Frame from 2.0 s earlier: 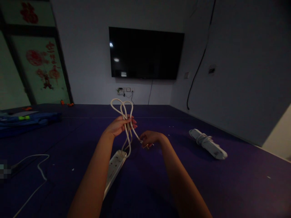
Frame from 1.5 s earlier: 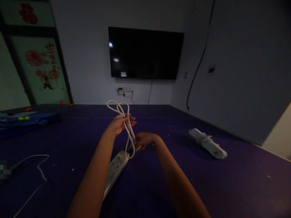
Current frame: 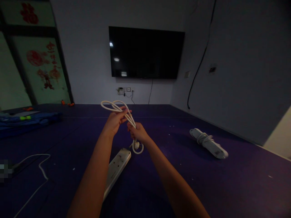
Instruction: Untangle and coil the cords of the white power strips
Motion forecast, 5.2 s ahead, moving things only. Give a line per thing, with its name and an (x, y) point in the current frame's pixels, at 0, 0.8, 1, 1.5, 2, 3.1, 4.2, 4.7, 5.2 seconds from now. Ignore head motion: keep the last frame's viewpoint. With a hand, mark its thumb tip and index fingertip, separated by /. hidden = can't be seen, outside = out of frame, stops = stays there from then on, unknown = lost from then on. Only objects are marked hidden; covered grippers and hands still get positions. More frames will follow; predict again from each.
white power strip with cord: (118, 166) (118, 169) (118, 169) (118, 167) (117, 168) (118, 167) (119, 173) (120, 176) (119, 178)
left hand: (128, 110)/(127, 109) (112, 104)/(108, 106) (107, 99)/(108, 104) (126, 106)/(132, 111) (130, 109)/(131, 115) (133, 112)/(133, 113) (126, 108)/(128, 108) (124, 111)/(115, 100) (127, 112)/(121, 111)
right hand: (126, 123)/(129, 130) (122, 131)/(128, 139) (125, 128)/(127, 140) (134, 120)/(133, 134) (130, 123)/(128, 128) (135, 118)/(130, 119) (135, 119)/(129, 129) (136, 123)/(131, 135) (133, 124)/(128, 138)

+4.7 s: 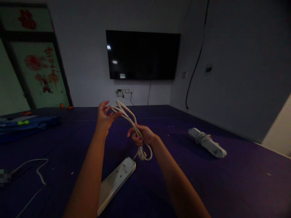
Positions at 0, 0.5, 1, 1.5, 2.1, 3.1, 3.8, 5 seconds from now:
white power strip with cord: (118, 179) (117, 181) (117, 180) (116, 179) (118, 177) (128, 166) (132, 168) (130, 172)
left hand: (122, 113)/(112, 102) (124, 114)/(118, 113) (115, 109)/(108, 115) (106, 106)/(111, 104) (116, 105)/(116, 104) unknown
right hand: (133, 124)/(129, 137) (131, 126)/(126, 140) (127, 130)/(130, 134) (125, 126)/(128, 131) (124, 129)/(125, 132) (128, 141)/(126, 139) (130, 135)/(130, 135) (137, 143)/(129, 127)

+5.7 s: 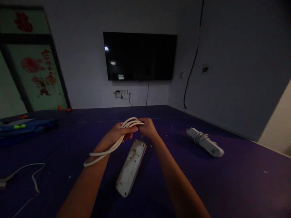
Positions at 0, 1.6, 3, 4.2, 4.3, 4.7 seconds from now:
white power strip with cord: (132, 164) (117, 173) (114, 175) (134, 171) (133, 171) (131, 176)
left hand: (138, 129)/(134, 132) (130, 120)/(126, 117) (122, 117)/(120, 116) (125, 144)/(121, 145) (125, 145)/(122, 147) (127, 144)/(127, 144)
right hand: (137, 125)/(135, 127) (118, 133)/(124, 114) (114, 131)/(115, 117) (143, 146)/(139, 143) (142, 147)/(138, 144) (133, 149)/(133, 145)

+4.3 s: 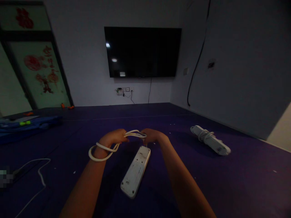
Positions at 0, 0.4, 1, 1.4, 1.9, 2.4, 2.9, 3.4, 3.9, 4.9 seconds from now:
white power strip with cord: (137, 168) (135, 173) (134, 174) (132, 174) (129, 175) stops
left hand: (128, 142)/(125, 144) (130, 141)/(130, 141) (134, 120)/(137, 117) (134, 129)/(137, 124) (128, 110)/(128, 111) (124, 107)/(129, 113) (129, 110)/(128, 114) (131, 115)/(126, 113) (129, 112)/(128, 112) (137, 116)/(137, 108)
right hand: (146, 145)/(141, 141) (136, 146)/(136, 142) (136, 131)/(138, 133) (138, 129)/(139, 129) (132, 130)/(130, 132) (126, 136)/(125, 137) (126, 130)/(127, 121) (132, 121)/(130, 120) (132, 119)/(133, 122) (135, 116)/(136, 110)

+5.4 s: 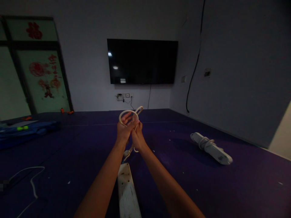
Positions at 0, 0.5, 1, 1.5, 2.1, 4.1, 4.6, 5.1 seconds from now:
white power strip with cord: (128, 187) (127, 187) (126, 190) (126, 194) (132, 189) (137, 188) (137, 189) (138, 191)
left hand: (139, 122)/(132, 114) (129, 119)/(123, 114) (127, 121)/(125, 111) (129, 121)/(126, 114) (119, 114)/(118, 115) (139, 133)/(134, 124) (137, 120)/(136, 123) (135, 117)/(141, 120)

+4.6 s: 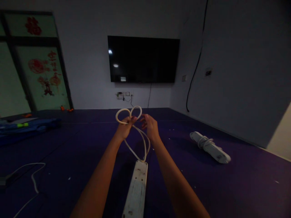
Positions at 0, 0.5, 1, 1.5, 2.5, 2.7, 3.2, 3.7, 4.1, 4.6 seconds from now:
white power strip with cord: (137, 185) (138, 187) (135, 187) (137, 187) (133, 184) (136, 185) (135, 185) (146, 172) (146, 172) (147, 175)
left hand: (137, 118)/(136, 121) (136, 115)/(141, 119) (129, 114)/(136, 121) (133, 133)/(133, 135) (130, 123)/(131, 120) (133, 125)/(135, 120) (148, 126)/(148, 132) (150, 122)/(145, 137) (153, 126)/(145, 145) (161, 135)/(146, 158)
right hand: (144, 117)/(139, 118) (139, 122)/(139, 109) (132, 137)/(132, 140) (133, 136)/(136, 134) (139, 124)/(138, 122) (138, 124)/(138, 126) (143, 132)/(144, 136) (148, 135)/(145, 138) (145, 136)/(144, 139) (144, 139)/(142, 142)

